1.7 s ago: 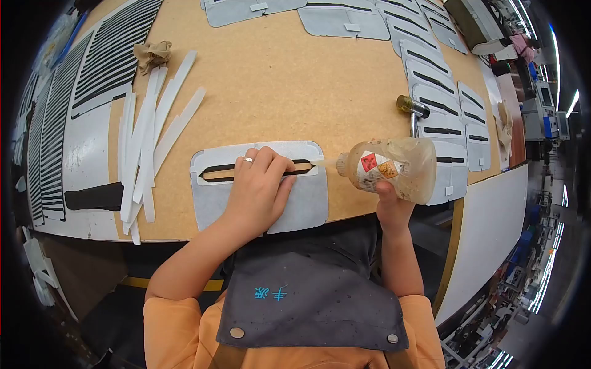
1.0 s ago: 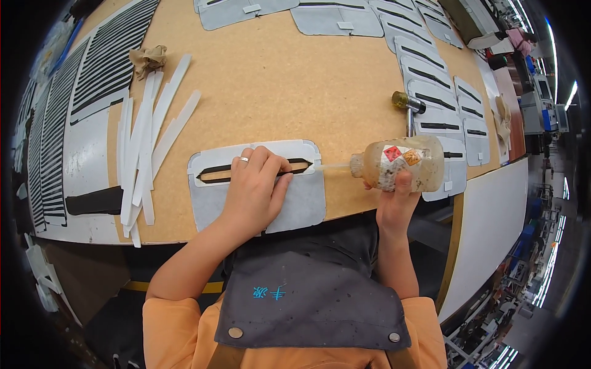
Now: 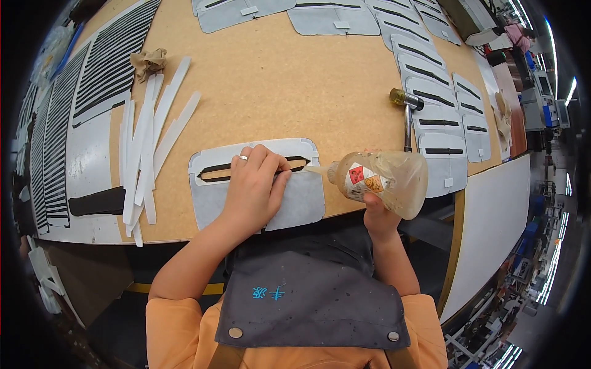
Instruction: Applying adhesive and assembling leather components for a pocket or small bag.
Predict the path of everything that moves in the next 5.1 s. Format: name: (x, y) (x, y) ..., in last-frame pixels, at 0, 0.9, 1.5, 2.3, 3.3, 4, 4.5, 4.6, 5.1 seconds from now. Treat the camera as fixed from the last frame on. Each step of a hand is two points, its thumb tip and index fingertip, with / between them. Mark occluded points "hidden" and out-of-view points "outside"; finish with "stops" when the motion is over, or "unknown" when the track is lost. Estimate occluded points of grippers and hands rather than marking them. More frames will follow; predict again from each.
plastic glue bottle: (380, 181) (477, 235) stops
gray slotted pocket panel: (333, 157) (456, 115) (438, 40) (448, 41) stops
gray slotted pocket panel: (477, 139) (477, 139) (477, 139) (477, 139) (297, 177) (302, 165) (296, 168) (295, 169) (304, 169)
right hand: (355, 203)/(382, 153) (447, 161)/(459, 135) (447, 50)/(447, 49) (449, 84)/(451, 85) (345, 161)/(345, 145) (346, 137)/(339, 121) (362, 157)/(359, 143) (361, 158)/(358, 143) (310, 182)/(303, 160)

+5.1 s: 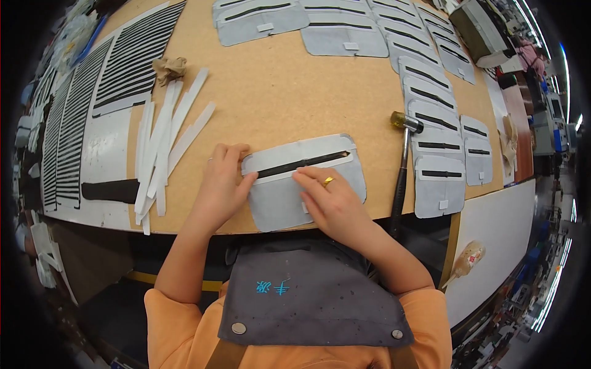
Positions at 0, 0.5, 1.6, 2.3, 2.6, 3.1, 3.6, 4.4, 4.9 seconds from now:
left hand: (247, 171)/(243, 147) (255, 163)/(256, 153) (262, 167)/(258, 157) (258, 162)/(255, 152) (298, 184)/(302, 169) (312, 185)/(321, 160) (312, 168)/(332, 157) (296, 182)/(310, 165) (281, 178)/(290, 169)
right hand: (305, 195)/(301, 174) (279, 195)/(268, 177) (283, 200)/(264, 176) (286, 192)/(262, 176) (322, 148)/(317, 133) (340, 138)/(341, 125) (349, 166)/(343, 155) (346, 174)/(334, 160) (310, 177)/(303, 167)

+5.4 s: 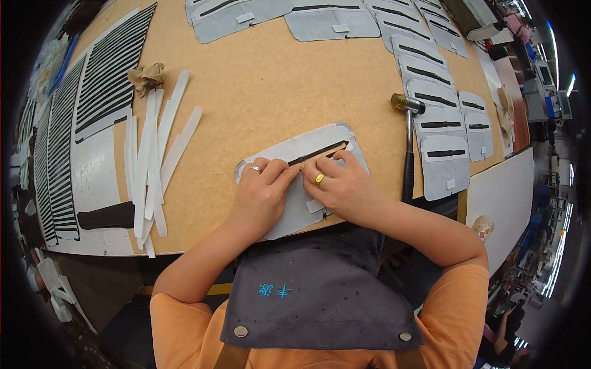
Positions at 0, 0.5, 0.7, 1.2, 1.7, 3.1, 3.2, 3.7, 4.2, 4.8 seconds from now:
gray slotted pocket panel: (301, 181) (301, 180) (300, 178) (301, 181) (303, 179) (283, 152) (283, 152) (282, 150) (290, 151) (290, 151)
left hand: (283, 183)/(297, 168) (282, 183)/(298, 167) (280, 180)/(292, 164) (257, 201)/(266, 181) (250, 205)/(257, 189) (307, 224)/(304, 222) (309, 196)/(309, 187) (299, 183)/(314, 175) (308, 176)/(322, 162) (294, 189)/(304, 169)
right hand: (318, 187)/(308, 176) (336, 177)/(327, 163) (324, 174)/(318, 158) (303, 188)/(288, 173) (304, 187)/(294, 179) (364, 168)/(363, 158) (350, 174)/(349, 165) (336, 184)/(333, 175) (336, 179)/(335, 160) (323, 184)/(322, 168)

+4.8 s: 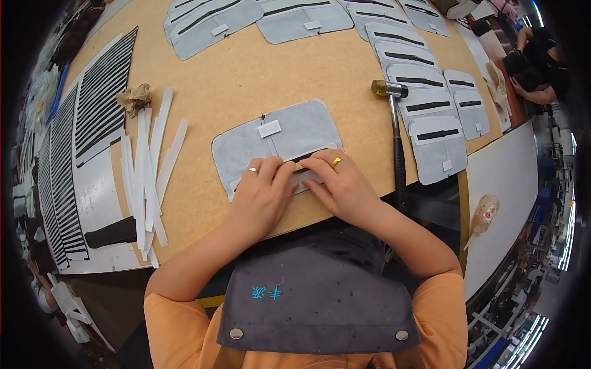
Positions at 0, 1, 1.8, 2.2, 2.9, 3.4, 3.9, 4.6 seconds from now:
black-handled mallet: (398, 137) (398, 137) (398, 137) (398, 137) (398, 137) (398, 137) (398, 137) (361, 176)
left hand: (285, 187)/(292, 167) (268, 186)/(280, 176) (266, 199)/(283, 183) (282, 192)/(299, 174) (280, 193)/(287, 172) (263, 210)/(270, 195) (260, 216)/(265, 204) (292, 209)/(298, 184)
right hand: (313, 180)/(310, 163) (302, 181)/(293, 174) (314, 183)/(306, 176) (328, 180)/(313, 166) (316, 181)/(302, 166) (309, 191)/(291, 177) (320, 187)/(303, 174) (376, 196)/(368, 162)

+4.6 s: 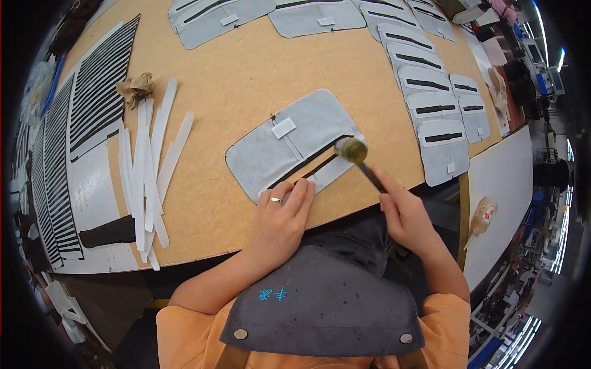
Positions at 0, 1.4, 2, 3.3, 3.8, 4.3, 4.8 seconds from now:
plastic glue bottle: (483, 217) (483, 217) (483, 217) (419, 158) stops
gray slotted pocket panel: (295, 148) (290, 143) (285, 145) (286, 154) (287, 156) stops
black-handled mallet: (371, 177) (342, 187) (391, 123) stops
left hand: (300, 209)/(307, 184) (295, 198)/(292, 171) (261, 168)/(261, 151) (309, 201)/(318, 179) (309, 207)/(318, 181) (310, 205)/(320, 175) (332, 234)/(344, 216)
right hand: (385, 196)/(379, 162) (353, 208)/(335, 170) (457, 136)/(466, 117) (415, 157)/(427, 130) (346, 182)/(330, 167) (354, 185)/(334, 166) (426, 165)/(435, 156)

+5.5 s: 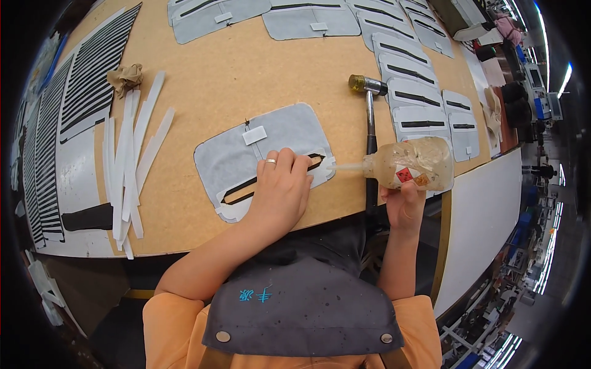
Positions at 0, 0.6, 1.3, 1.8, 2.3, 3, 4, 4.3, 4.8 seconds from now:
plastic glue bottle: (411, 165) (410, 169) (406, 173) (400, 180) (415, 153) (396, 157) (420, 138) (365, 125) (350, 121)
gray slotted pocket panel: (264, 161) (265, 160) (265, 161) (265, 161) (265, 161) (266, 161) (216, 168) (233, 177) (236, 180)
right hand: (410, 188)/(404, 146) (409, 179)/(410, 151) (398, 182)/(409, 153) (378, 192)/(408, 158) (431, 161)/(408, 136) (371, 173)/(397, 136) (439, 144)/(412, 124) (370, 131)/(358, 109) (338, 133)/(343, 106)

